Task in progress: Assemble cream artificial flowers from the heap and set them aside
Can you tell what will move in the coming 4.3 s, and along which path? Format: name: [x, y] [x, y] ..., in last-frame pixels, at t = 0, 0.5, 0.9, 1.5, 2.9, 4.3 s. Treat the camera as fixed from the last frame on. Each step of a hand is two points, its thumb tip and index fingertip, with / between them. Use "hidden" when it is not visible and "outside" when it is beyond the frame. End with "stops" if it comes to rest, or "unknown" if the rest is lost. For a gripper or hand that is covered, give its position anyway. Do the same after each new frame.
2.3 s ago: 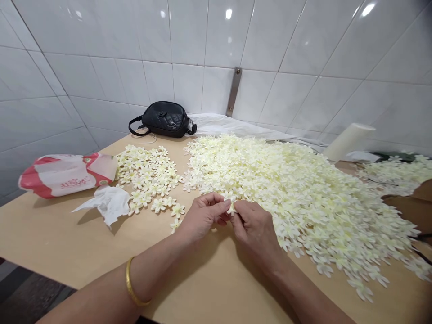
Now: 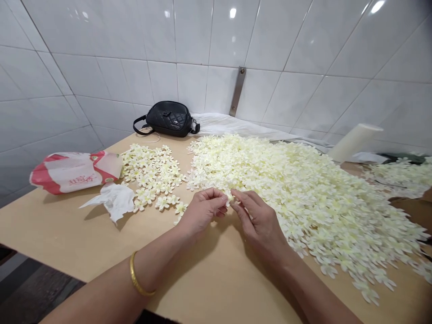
small stack of cream artificial flowers: [229, 197] [233, 201] [248, 193] stops
left hand: [232, 197]/[228, 203] [237, 205]/[229, 203] [247, 195]/[241, 190] [251, 193]/[243, 196] [252, 195]/[248, 198] [252, 196]/[247, 199]
right hand: [237, 206]/[227, 197] [243, 207]/[242, 219] [254, 191]/[250, 201] [302, 177]/[297, 185] [258, 196]/[249, 201] [258, 200]/[249, 198]

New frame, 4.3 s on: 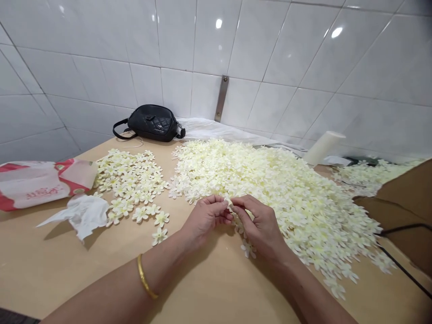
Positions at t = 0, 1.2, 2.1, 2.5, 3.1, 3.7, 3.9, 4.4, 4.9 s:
left hand: [232, 203]/[227, 207] [236, 210]/[232, 210] [227, 203]/[221, 202] [227, 203]/[222, 202] [229, 206]/[224, 205] [232, 205]/[231, 206] [232, 205]/[230, 206] [235, 208]/[233, 209] [238, 211]/[235, 211]
right hand: [238, 207]/[229, 206] [241, 206]/[236, 212] [239, 197]/[239, 195] [253, 168]/[248, 174] [253, 196]/[247, 199] [242, 207]/[235, 212] [242, 207]/[237, 214] stops

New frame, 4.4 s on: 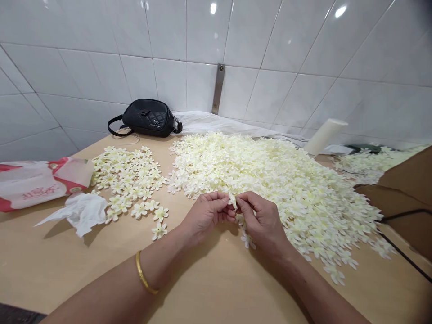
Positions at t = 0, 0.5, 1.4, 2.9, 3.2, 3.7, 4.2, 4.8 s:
right hand: [240, 201]/[236, 208] [240, 200]/[236, 209] [243, 195]/[240, 203] [235, 200]/[227, 204] [239, 199]/[234, 208] [240, 204]/[228, 201] [241, 203]/[233, 206] [237, 205]/[228, 211]

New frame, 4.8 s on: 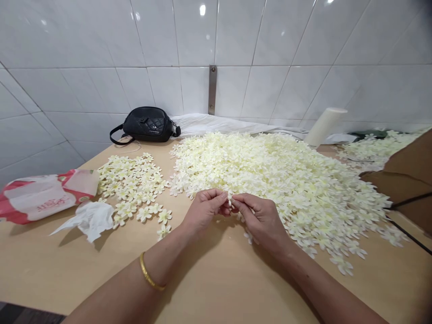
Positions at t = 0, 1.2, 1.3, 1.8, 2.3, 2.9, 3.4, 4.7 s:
left hand: [230, 195]/[230, 203] [233, 198]/[229, 201] [230, 196]/[227, 199] [226, 193]/[224, 199] [227, 194]/[224, 199] [233, 198]/[229, 199] [233, 201]/[228, 201] [229, 198]/[223, 198]
right hand: [236, 202]/[228, 209] [238, 198]/[233, 203] [240, 194]/[236, 197] [280, 164]/[272, 162] [242, 189]/[234, 184] [239, 199]/[233, 206] [238, 201]/[233, 207] [242, 197]/[241, 204]

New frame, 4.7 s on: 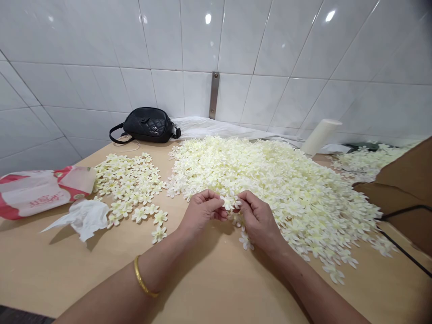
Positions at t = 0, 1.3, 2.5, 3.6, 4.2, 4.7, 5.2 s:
left hand: [226, 202]/[220, 202] [222, 196]/[221, 202] [224, 197]/[220, 189] [233, 214]/[229, 192] [230, 207]/[226, 193] [235, 214]/[232, 195] [231, 212]/[227, 194]
right hand: [239, 201]/[237, 208] [281, 177]/[275, 181] [261, 155]/[261, 163] [237, 206]/[234, 215] [236, 209]/[225, 207] [238, 208]/[231, 214] [235, 209]/[227, 212]

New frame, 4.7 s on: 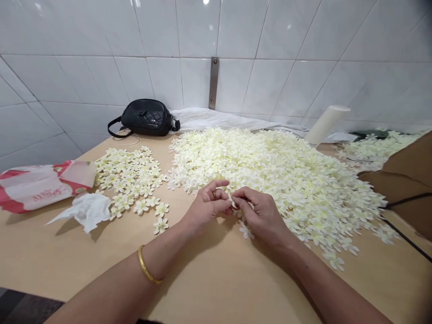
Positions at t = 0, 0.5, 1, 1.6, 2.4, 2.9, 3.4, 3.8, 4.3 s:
small stack of cream artificial flowers: [232, 198] [230, 199] [229, 199] [231, 199] [231, 197] [231, 200] [228, 191] stops
left hand: [235, 205]/[232, 186] [231, 203]/[227, 185] [231, 204]/[227, 184] [231, 205]/[225, 189] [230, 200]/[227, 198] [233, 206]/[228, 198] [223, 197]/[220, 187] [223, 193]/[222, 186] [228, 195]/[222, 184]
right hand: [238, 199]/[232, 204] [236, 200]/[227, 203] [235, 201]/[227, 202] [237, 199]/[231, 204] [237, 199]/[230, 201] [235, 202]/[228, 208] [244, 189]/[241, 190] [278, 149]/[271, 148] [243, 185]/[236, 185]

